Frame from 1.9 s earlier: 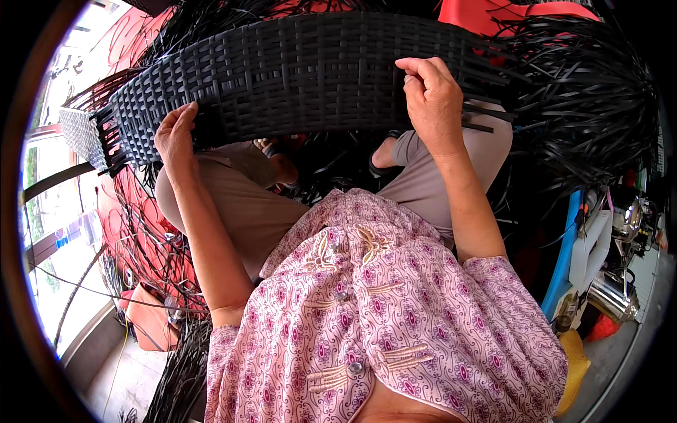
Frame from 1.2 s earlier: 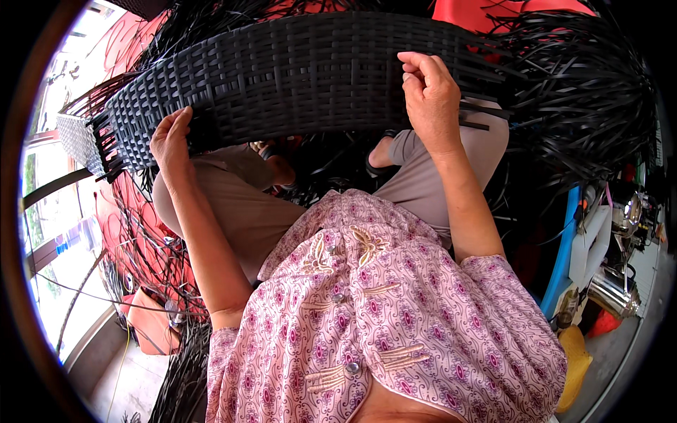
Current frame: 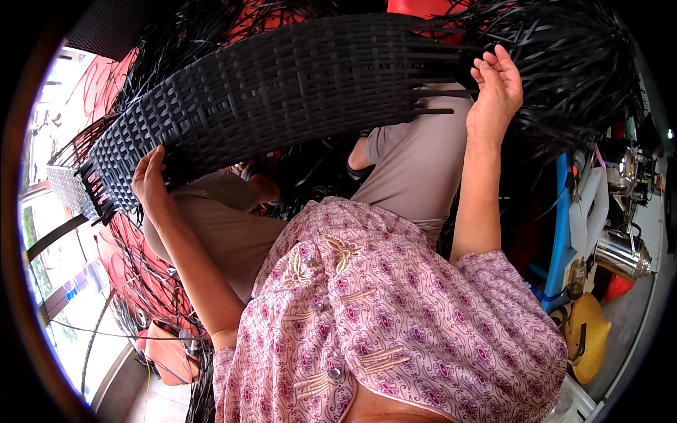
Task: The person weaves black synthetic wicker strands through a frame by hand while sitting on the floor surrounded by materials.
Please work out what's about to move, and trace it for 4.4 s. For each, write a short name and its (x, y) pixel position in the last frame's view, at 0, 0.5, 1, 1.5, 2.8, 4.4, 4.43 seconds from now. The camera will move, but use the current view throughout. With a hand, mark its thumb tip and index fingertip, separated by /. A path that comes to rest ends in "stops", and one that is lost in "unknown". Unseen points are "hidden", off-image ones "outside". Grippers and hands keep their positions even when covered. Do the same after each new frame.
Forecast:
black synthetic wicker strand: (312, 93) (302, 93) (277, 100) (275, 99) (354, 90) (410, 50) (407, 48)
left hand: (159, 149)/(158, 149) (161, 148)/(161, 147) (168, 147)/(166, 145) (172, 142)/(171, 141) (382, 116)/(382, 101) (396, 51)/(398, 38) (392, 50)/(393, 37)
right hand: (483, 62)/(494, 47) (439, 53)/(439, 36) (353, 78)/(350, 72) (351, 78)/(350, 72) (361, 84)/(369, 75) (428, 6)/outside (409, 24)/outside

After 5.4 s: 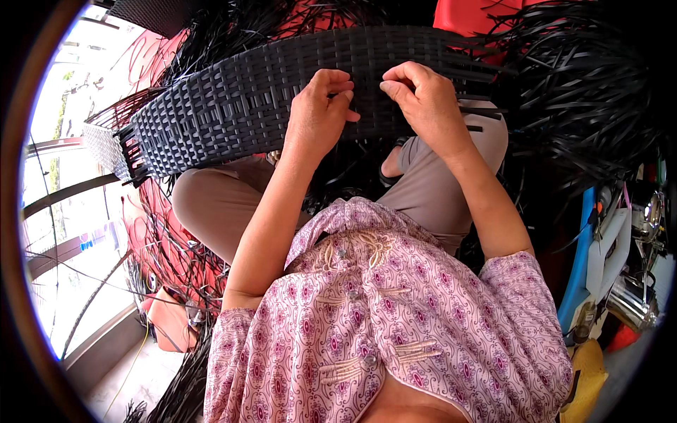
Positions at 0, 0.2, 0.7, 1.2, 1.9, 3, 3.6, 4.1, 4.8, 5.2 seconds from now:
black synthetic wicker strand: (370, 87) (366, 87) (364, 89) (358, 91) (301, 89) (284, 99) (266, 117) (390, 118) (340, 93) (340, 94)
left hand: (348, 95)/(345, 82) (352, 96)/(344, 78) (358, 103)/(342, 78) (353, 91)/(336, 72) (227, 109)/(221, 88) (184, 133)/(179, 122) (182, 161)/(170, 141) (380, 160)/(381, 112) (318, 103)/(315, 87) (325, 103)/(316, 84)
right hand: (387, 86)/(391, 80) (382, 85)/(387, 84) (374, 88)/(379, 88) (365, 89)/(370, 82) (391, 91)/(371, 60) (403, 114)/(394, 89) (336, 105)/(328, 72) (406, 115)/(402, 116) (353, 90)/(366, 98) (350, 89)/(363, 97)

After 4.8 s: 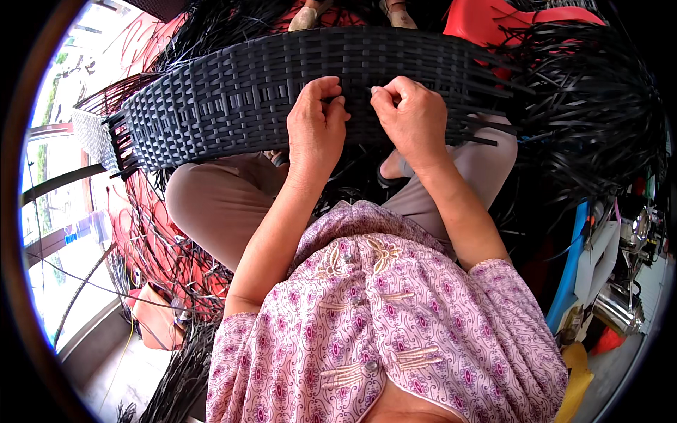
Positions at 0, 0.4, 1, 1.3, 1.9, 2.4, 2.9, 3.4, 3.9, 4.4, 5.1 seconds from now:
black synthetic wicker strand: (362, 91) (361, 92) (352, 92) (307, 90) (309, 89) (333, 91) (329, 92) (318, 91) (244, 111) (290, 94) (291, 99)
left hand: (338, 100)/(335, 82) (345, 100)/(337, 79) (308, 89)/(300, 78) (234, 105)/(226, 95) (277, 92)/(272, 81) (315, 91)/(296, 75) (312, 99)/(293, 78) (304, 94)/(288, 79) (192, 147)/(181, 128) (267, 105)/(259, 89) (279, 107)/(263, 87)
right hand: (377, 90)/(389, 100) (373, 88)/(383, 97) (353, 105)/(360, 83) (358, 104)/(341, 77) (331, 85)/(343, 89) (344, 89)/(357, 98) (339, 88)/(347, 91) (326, 90)/(339, 88) (292, 103)/(281, 83) (305, 91)/(317, 97) (299, 94)/(315, 96)

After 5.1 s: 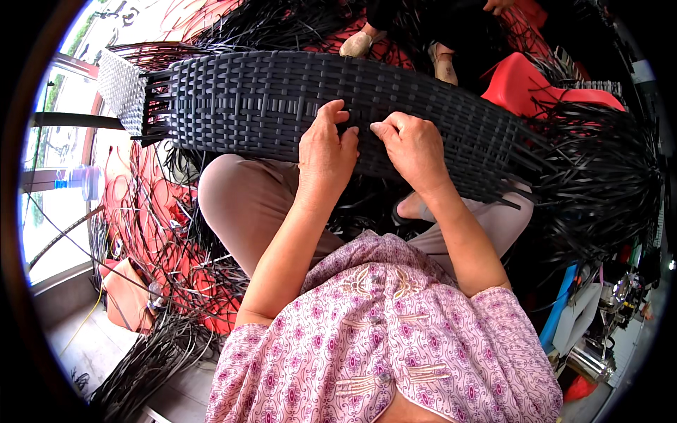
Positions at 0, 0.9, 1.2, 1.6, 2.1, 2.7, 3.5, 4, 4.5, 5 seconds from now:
black synthetic wicker strand: (364, 126) (371, 127) (362, 120) (347, 117) (323, 107) (330, 117) (323, 110) (256, 119) (295, 106) (300, 105)
left hand: (351, 130)/(340, 105) (362, 134)/(346, 106) (355, 124)/(341, 103) (296, 112)/(288, 104) (301, 108)/(296, 92) (317, 118)/(309, 99) (314, 108)/(302, 95) (219, 130)/(208, 114) (273, 115)/(273, 101) (288, 113)/(276, 98)
right hand: (375, 125)/(386, 130) (381, 122)/(389, 129) (370, 119)/(385, 126) (366, 128)/(361, 95) (336, 109)/(341, 111) (340, 116)/(348, 116) (326, 120)/(330, 104) (292, 116)/(285, 96) (312, 105)/(328, 113) (309, 101)/(327, 109)

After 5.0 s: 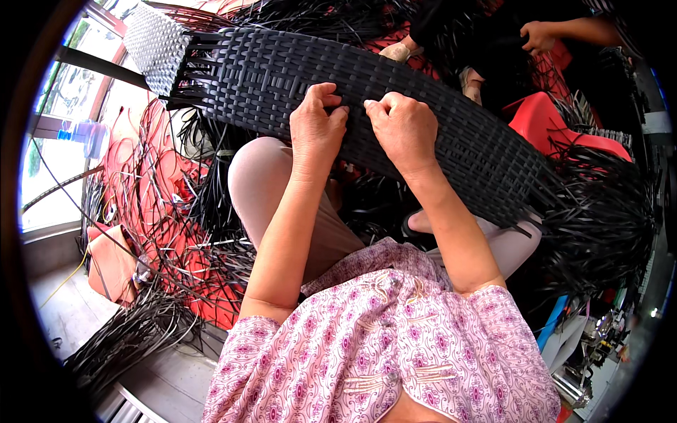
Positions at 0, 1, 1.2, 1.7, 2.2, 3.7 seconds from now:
black synthetic wicker strand: (358, 104) (362, 102) (360, 101) (353, 104) (350, 105) (321, 96)
left hand: (343, 108)/(333, 90) (347, 103)/(335, 81) (340, 101)/(331, 81) (337, 102)/(329, 86) (339, 105)/(332, 88) (301, 96)/(298, 80)
right hand: (370, 102)/(383, 114) (373, 103)/(386, 114) (371, 102)/(384, 115) (364, 104)/(380, 116) (361, 104)/(377, 115) (340, 90)/(350, 97)

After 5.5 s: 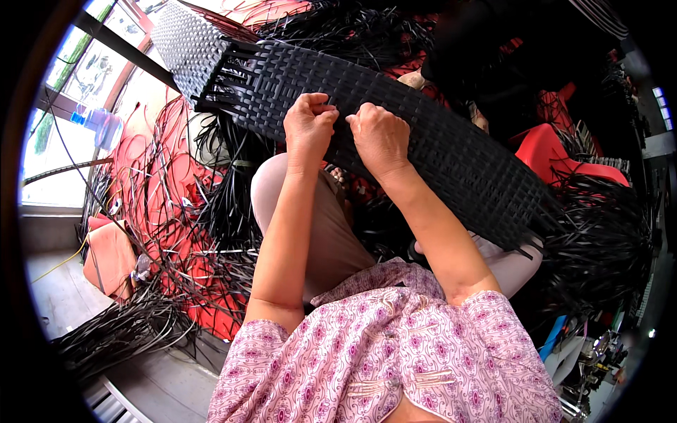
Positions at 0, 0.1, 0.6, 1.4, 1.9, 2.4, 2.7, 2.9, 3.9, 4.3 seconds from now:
black synthetic wicker strand: (344, 116) (346, 121) (302, 87) (327, 106) (328, 109) stops
left hand: (333, 113)/(326, 100) (319, 105)/(313, 94) (279, 78)/(276, 66) (308, 108)/(312, 94) (313, 111)/(315, 93) (309, 108)/(307, 91) (313, 109)/(313, 93) stops
right hand: (351, 121)/(364, 120) (354, 129)/(357, 112) (319, 96)/(320, 99) (337, 104)/(350, 115) (338, 111)/(351, 117) stops

